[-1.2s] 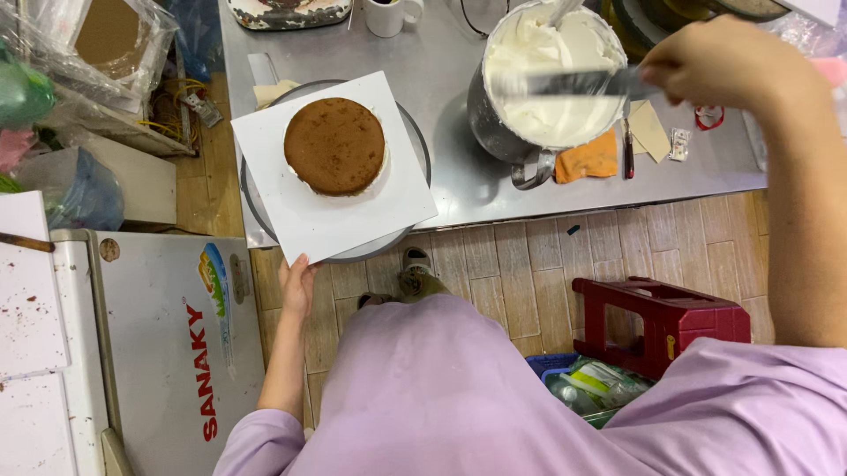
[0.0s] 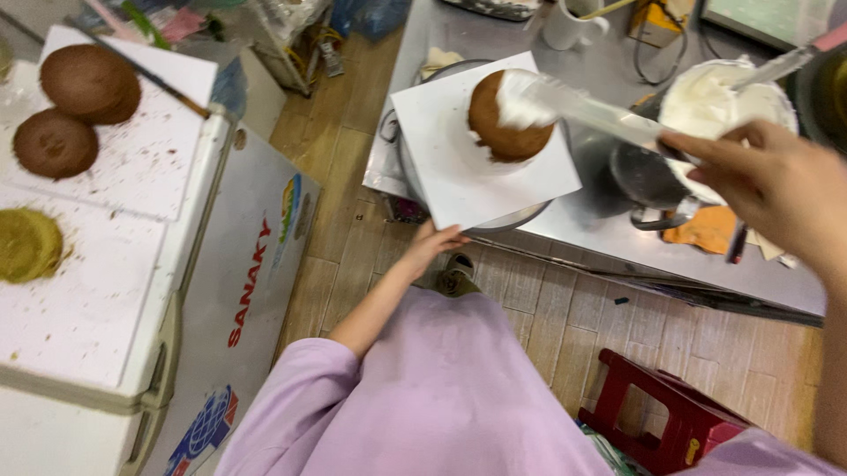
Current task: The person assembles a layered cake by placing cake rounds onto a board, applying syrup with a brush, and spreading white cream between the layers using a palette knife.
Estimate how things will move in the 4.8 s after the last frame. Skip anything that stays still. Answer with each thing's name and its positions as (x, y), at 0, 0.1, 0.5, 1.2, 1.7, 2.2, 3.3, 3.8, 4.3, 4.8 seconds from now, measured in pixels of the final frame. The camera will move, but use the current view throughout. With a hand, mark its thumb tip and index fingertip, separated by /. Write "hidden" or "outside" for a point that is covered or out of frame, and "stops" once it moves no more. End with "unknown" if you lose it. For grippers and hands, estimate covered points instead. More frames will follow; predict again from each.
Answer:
pink-handled palette knife: (642, 131) (585, 125) (515, 113) (486, 90) (511, 127) hidden (531, 130) (504, 120) (481, 89) (462, 113)
square white cake board: (484, 145) (484, 142) (479, 143) (476, 135) (487, 134) (477, 131) (489, 135) (481, 126) (481, 135) (487, 129)
round metal cake turntable: (484, 151) (479, 145) (482, 147) (477, 140) (488, 139) (477, 134) (490, 137) (481, 130) (481, 136) (488, 134)
left hand: (455, 225)/(458, 218) (467, 226)/(469, 220) (428, 194)/(428, 190) (466, 208)/(456, 195) (465, 204)/(456, 193) (489, 213)/(490, 213) (445, 191)/(441, 181) (456, 198)/(452, 191) (447, 197)/(441, 189) (450, 183)/(423, 180)
right hand: (695, 174)/(672, 136) (634, 144)/(608, 115) (552, 93)/(550, 100) (523, 74)/(526, 74) (551, 94)/(543, 99) (482, 66)/(477, 59) (567, 97)/(564, 103) (543, 97)/(550, 96) (509, 73)/(512, 71) (503, 88)/(491, 84)

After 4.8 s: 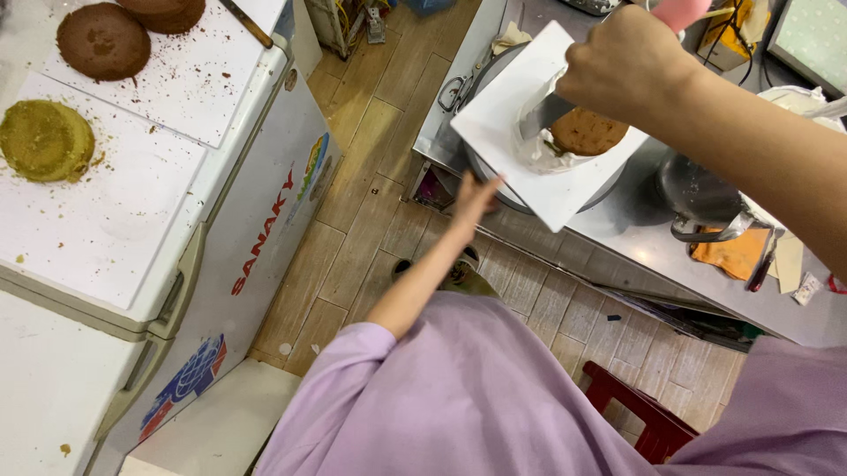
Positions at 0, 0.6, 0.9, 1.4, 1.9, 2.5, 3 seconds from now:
pink-handled palette knife: (556, 106) (542, 125) (528, 89) (524, 129) (529, 119) (539, 117) (539, 111)
brown layered cake: (577, 127) (561, 127) (559, 119) (543, 125) (546, 116) (562, 123) (568, 128)
square white cake board: (551, 130) (548, 132) (540, 132) (533, 131) (529, 128) (531, 125) (536, 126)
round metal cake turntable: (547, 135) (544, 134) (535, 134) stops
left hand: (502, 177)/(470, 169) (506, 193)/(496, 179) (505, 198)/(495, 184) (435, 150)/(436, 147) (462, 166)/(454, 160) (478, 180)/(457, 168) (527, 208)/(513, 199)
right hand: (607, 88)/(596, 81) (587, 103)/(591, 97) (559, 70)/(569, 69) (562, 95)/(563, 91) (572, 102)/(578, 98) (583, 103)/(588, 100) (583, 97)/(593, 94)

